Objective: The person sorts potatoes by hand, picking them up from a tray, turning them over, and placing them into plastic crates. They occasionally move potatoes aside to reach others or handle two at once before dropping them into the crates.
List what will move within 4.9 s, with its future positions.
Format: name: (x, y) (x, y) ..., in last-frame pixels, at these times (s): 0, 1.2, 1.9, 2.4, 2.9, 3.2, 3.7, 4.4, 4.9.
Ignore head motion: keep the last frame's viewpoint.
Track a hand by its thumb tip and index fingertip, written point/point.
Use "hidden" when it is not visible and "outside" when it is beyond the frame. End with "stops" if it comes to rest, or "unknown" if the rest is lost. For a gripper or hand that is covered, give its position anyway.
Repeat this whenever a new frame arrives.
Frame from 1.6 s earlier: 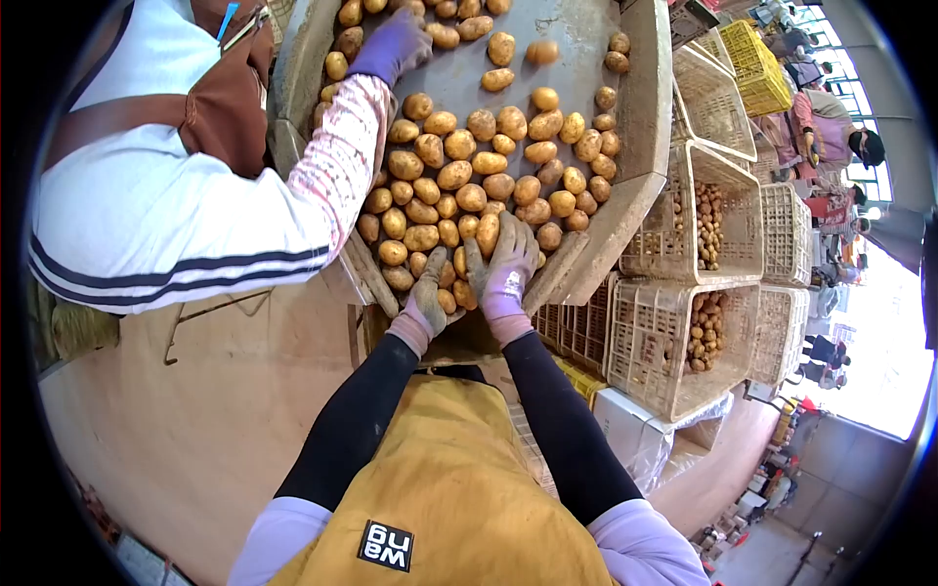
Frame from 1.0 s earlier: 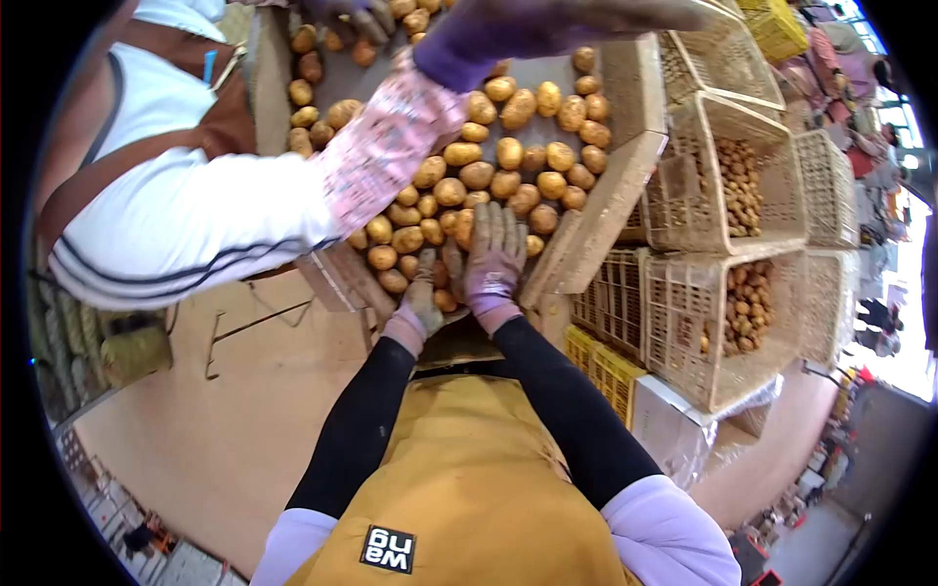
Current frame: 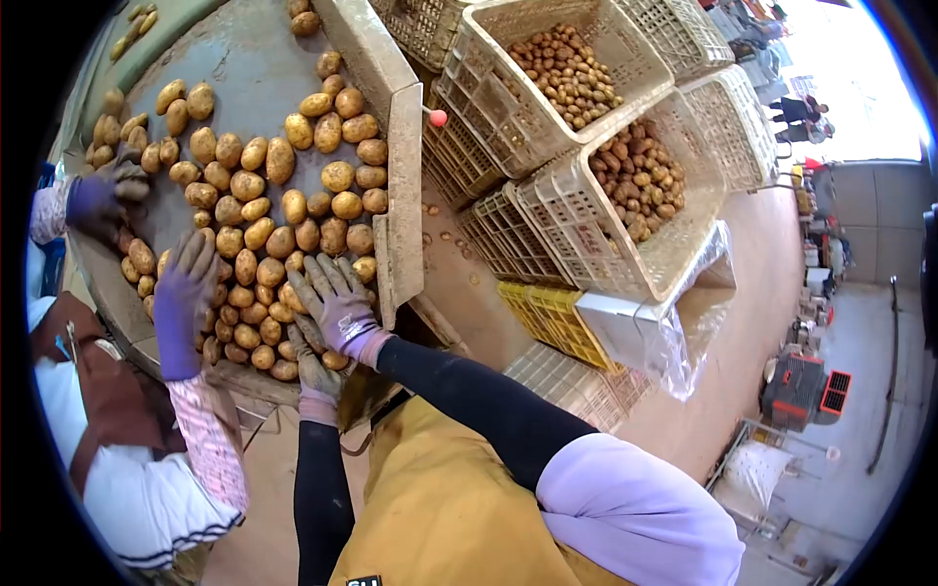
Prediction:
brown oval potato: hidden hidden hidden (599, 175) (633, 196) (626, 208) hidden hidden hidden
right hand: (303, 313)/(295, 268) (296, 322)/(293, 269) (606, 180)/(606, 177) (595, 181)/(592, 163) (640, 214)/(635, 166) (632, 214)/(626, 178) (631, 217)/(635, 210) (390, 14)/outside (343, 257)/(329, 224)

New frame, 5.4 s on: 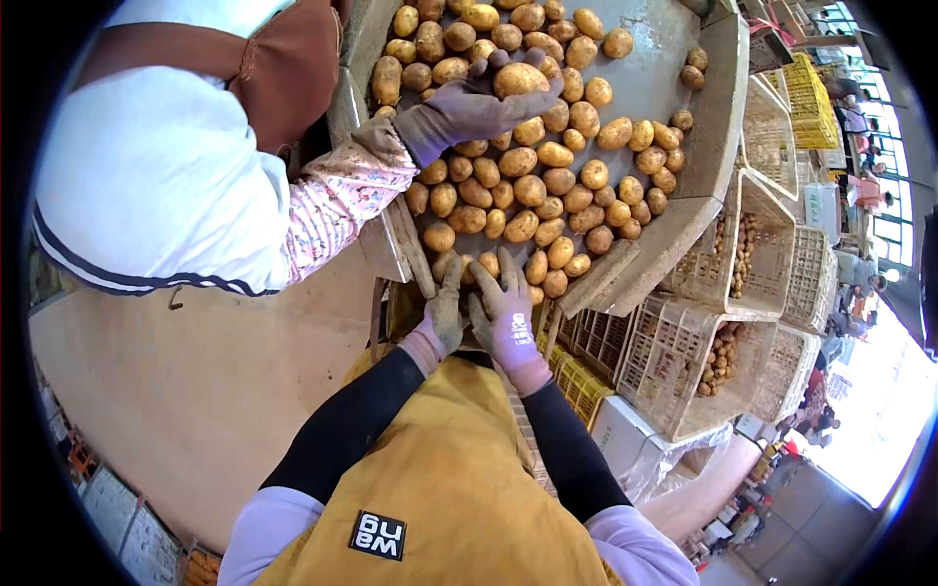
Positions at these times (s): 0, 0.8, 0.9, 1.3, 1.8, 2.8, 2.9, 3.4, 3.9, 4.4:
reddish-brown round potato: hidden hidden hidden hidden hidden hidden (697, 364) (723, 361) (743, 375) hidden
left hand: (451, 260)/(478, 259) (447, 249)/(471, 247) (451, 248)/(474, 251) (457, 231)/(469, 243) (493, 238)/(498, 241) unknown
right hand: (477, 288)/(485, 251) (514, 242)/(539, 204) (514, 241)/(530, 204) (528, 264)/(551, 221) (701, 391)/(711, 393) (698, 363)/(694, 369) (697, 359)/(690, 367) (727, 368)/(729, 353) (753, 384)/(744, 360) (701, 357)/(708, 347)

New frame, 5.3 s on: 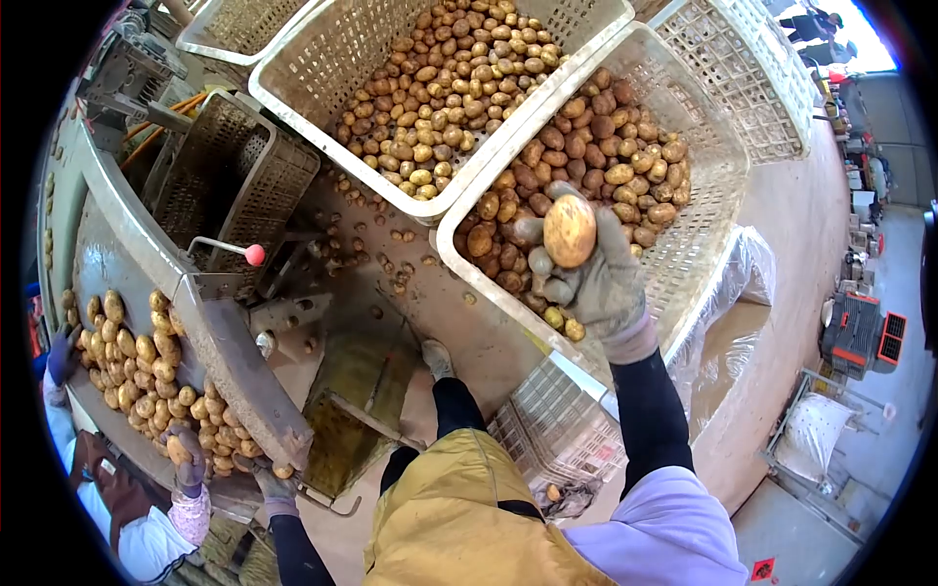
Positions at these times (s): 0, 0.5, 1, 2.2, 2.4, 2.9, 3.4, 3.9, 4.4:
large pale oval potato: (570, 230) (548, 301) (536, 338) (560, 331) (552, 328) (507, 376) (510, 446) (691, 458) hidden
right hand: (608, 209)/(549, 192) (535, 325)/(579, 245) (589, 335)/(542, 273) (622, 301)/(532, 308) (600, 310)/(555, 269) (450, 401)/(507, 315) (566, 421)/(478, 404) (688, 469)/(718, 450) (555, 258)/(584, 231)

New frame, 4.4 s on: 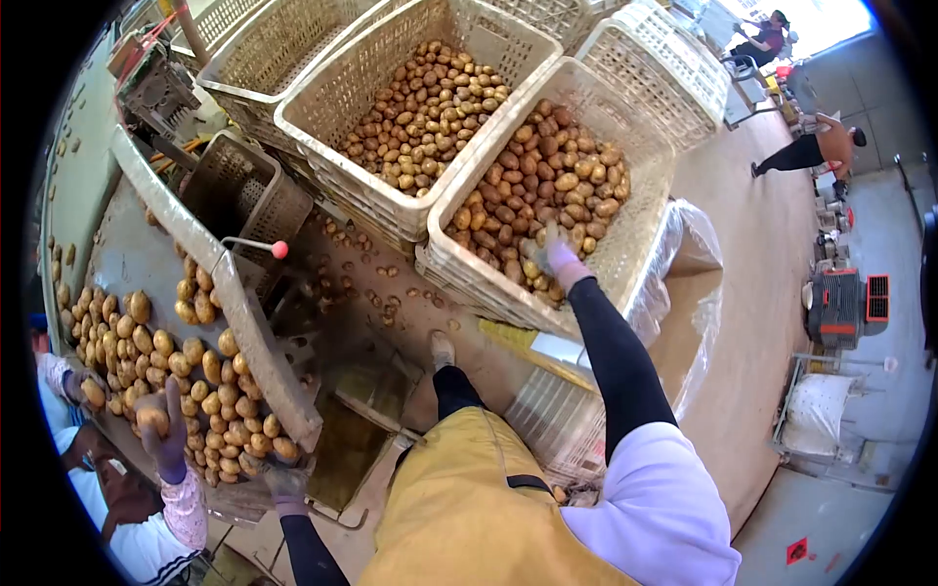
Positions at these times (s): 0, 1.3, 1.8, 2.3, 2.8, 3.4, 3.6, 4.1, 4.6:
yellow potato: hidden hidden (503, 195) (506, 321) (596, 288) hidden hidden hidden hidden
left hand: (245, 457)/(273, 440) (247, 460)/(272, 442) (246, 454)/(270, 438) (247, 456)/(275, 436) (248, 454)/(277, 436) (241, 480)/(258, 447) (247, 465)/(265, 437) stops
right hand: (521, 250)/(542, 227) (548, 180)/(551, 175) (507, 214)/(496, 173) (546, 298)/(473, 314) (615, 295)/(561, 285) (437, 526)/(434, 499) outside/(328, 583) outside (280, 514)/(258, 488)

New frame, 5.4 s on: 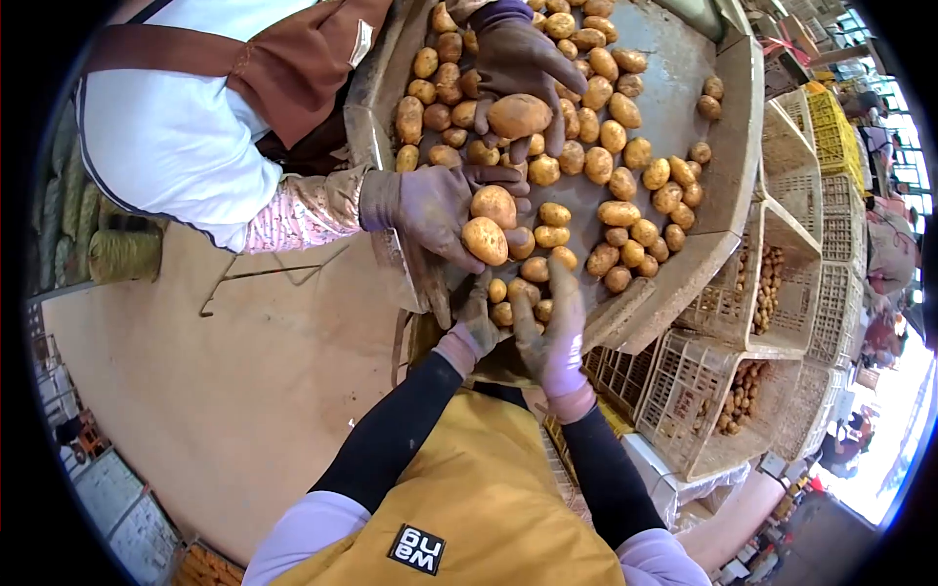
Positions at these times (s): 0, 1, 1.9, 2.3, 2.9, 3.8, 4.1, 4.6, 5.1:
large orange speckled potato: (494, 207) hidden (693, 213) (604, 291) (637, 308) (612, 256) (588, 238) (624, 252) (736, 293)
large round golden potato: (485, 240) (467, 239) (675, 283) (607, 351) (623, 366) (588, 289) (571, 269) (593, 269) (683, 320)
left hand: (486, 263)/(513, 262) (487, 280)/(499, 275) stops
right hand: (516, 303)/(540, 259) (460, 255)/(479, 218) (732, 230)/(707, 160) (675, 297)/(629, 243) (680, 316)/(650, 299) (640, 265)/(628, 250) (627, 250)/(601, 233) (639, 257)/(650, 246) (754, 308)/(776, 291)

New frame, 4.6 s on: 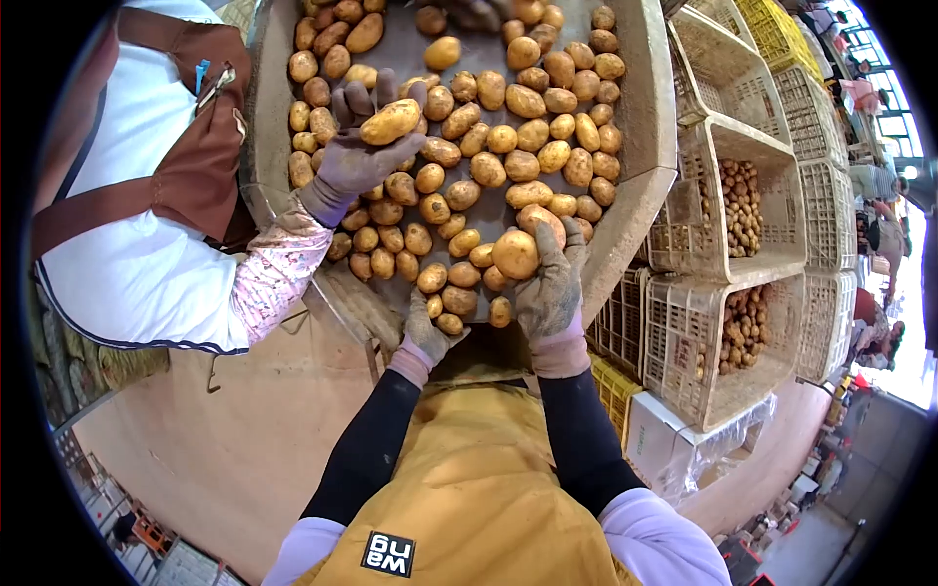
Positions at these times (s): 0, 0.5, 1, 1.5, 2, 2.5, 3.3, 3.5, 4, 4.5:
large orange speckled potato: (541, 227) (676, 242) (746, 134) (620, 261) (848, 29) hidden hidden hidden hidden hidden
large round golden potato: (514, 253) (619, 291) hidden hidden hidden hidden hidden hidden hidden hidden
mottled oblong potato: hidden hidden hidden hidden hidden hidden (512, 225) (512, 225) (511, 219) (509, 246)
right hand: (535, 236)/(555, 216) (656, 268)/(686, 237) (781, 139)/(760, 112) (662, 263)/(604, 237) (823, 91)/(838, 81) (420, 309)/(422, 267) (445, 220)/(444, 181) (428, 200)/(429, 170) (527, 246)/(512, 214) (527, 260)/(514, 231)

